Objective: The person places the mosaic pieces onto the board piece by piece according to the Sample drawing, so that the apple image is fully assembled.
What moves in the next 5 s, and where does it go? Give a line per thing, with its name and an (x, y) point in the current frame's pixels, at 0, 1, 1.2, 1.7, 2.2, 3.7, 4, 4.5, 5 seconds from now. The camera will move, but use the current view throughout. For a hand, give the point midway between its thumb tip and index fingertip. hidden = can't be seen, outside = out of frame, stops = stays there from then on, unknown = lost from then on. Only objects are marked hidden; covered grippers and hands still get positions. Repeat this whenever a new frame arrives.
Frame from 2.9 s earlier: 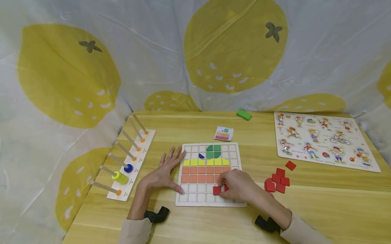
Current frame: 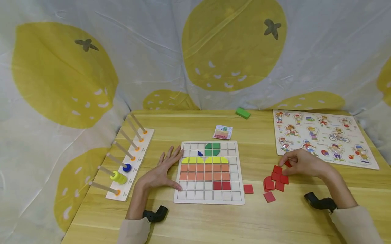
red square tile: (277, 169) (247, 171) (218, 184) (210, 187) (207, 188) (209, 185) stops
right hand: (277, 171) (244, 175) (218, 185) (206, 189) (203, 190) (203, 187) (206, 184) (280, 166) (284, 168)

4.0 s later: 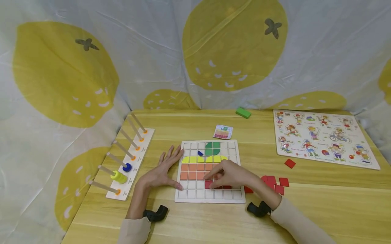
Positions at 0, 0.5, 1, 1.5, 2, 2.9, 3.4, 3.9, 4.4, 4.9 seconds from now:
red square tile: (290, 163) (290, 163) (285, 165) (256, 167) (201, 185) stops
red square tile: (271, 179) (271, 179) (271, 179) (271, 179) (271, 179) (271, 179) (271, 179) (270, 179) (265, 179) (260, 170)
right hand: (206, 184) (280, 165) (285, 168) (254, 171) (199, 187) (194, 186) (215, 176) (263, 177) (265, 177) (258, 173)

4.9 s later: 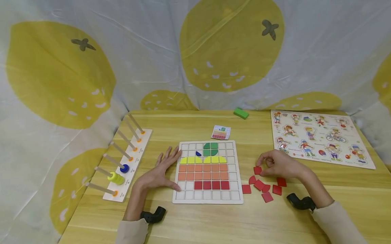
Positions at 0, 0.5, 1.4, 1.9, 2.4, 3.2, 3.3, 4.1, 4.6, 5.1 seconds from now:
red square tile: (257, 170) (246, 167) (190, 184) (190, 185) (189, 185) (189, 185) (189, 185) (189, 185) (189, 185) hidden
red square tile: (259, 184) (259, 184) (259, 184) (259, 184) (259, 184) (259, 184) (258, 183) (253, 177) (247, 175) (182, 188)
right hand: (256, 173) (242, 171) (186, 188) (183, 187) (184, 187) (252, 177) (255, 181) (253, 182) (245, 180) (184, 191)

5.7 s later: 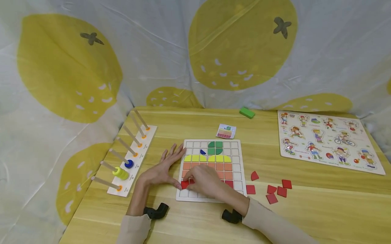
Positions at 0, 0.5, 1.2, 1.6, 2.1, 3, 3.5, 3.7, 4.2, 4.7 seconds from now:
right hand: (180, 185) (181, 187) (179, 186) (178, 185) (178, 185) (179, 184) (195, 177) (232, 172) (262, 177) (254, 179)

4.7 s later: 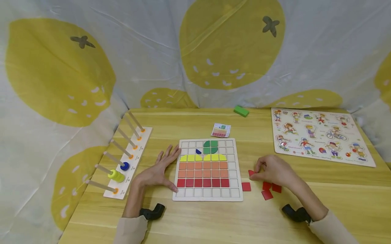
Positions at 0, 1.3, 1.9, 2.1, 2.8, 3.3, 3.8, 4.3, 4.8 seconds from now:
red quarter-circle tile: (251, 174) (251, 178) (249, 177) (232, 191) (226, 194) stops
right hand: (249, 176) (245, 181) (241, 181) (227, 193) (219, 197) (221, 195) (221, 195) (219, 194) (260, 183)

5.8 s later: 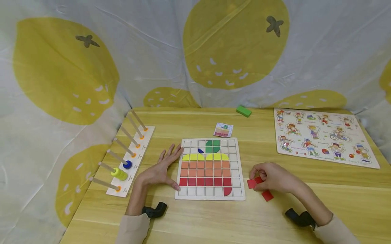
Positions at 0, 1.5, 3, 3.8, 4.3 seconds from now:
red square tile: (252, 183) (218, 192) stops
red quarter-circle tile: (259, 180) (259, 180) (252, 178) stops
red square tile: (275, 186) (275, 186) hidden (268, 182) (260, 180)
right hand: (248, 186) (213, 193) (248, 180) (266, 184) (259, 182)

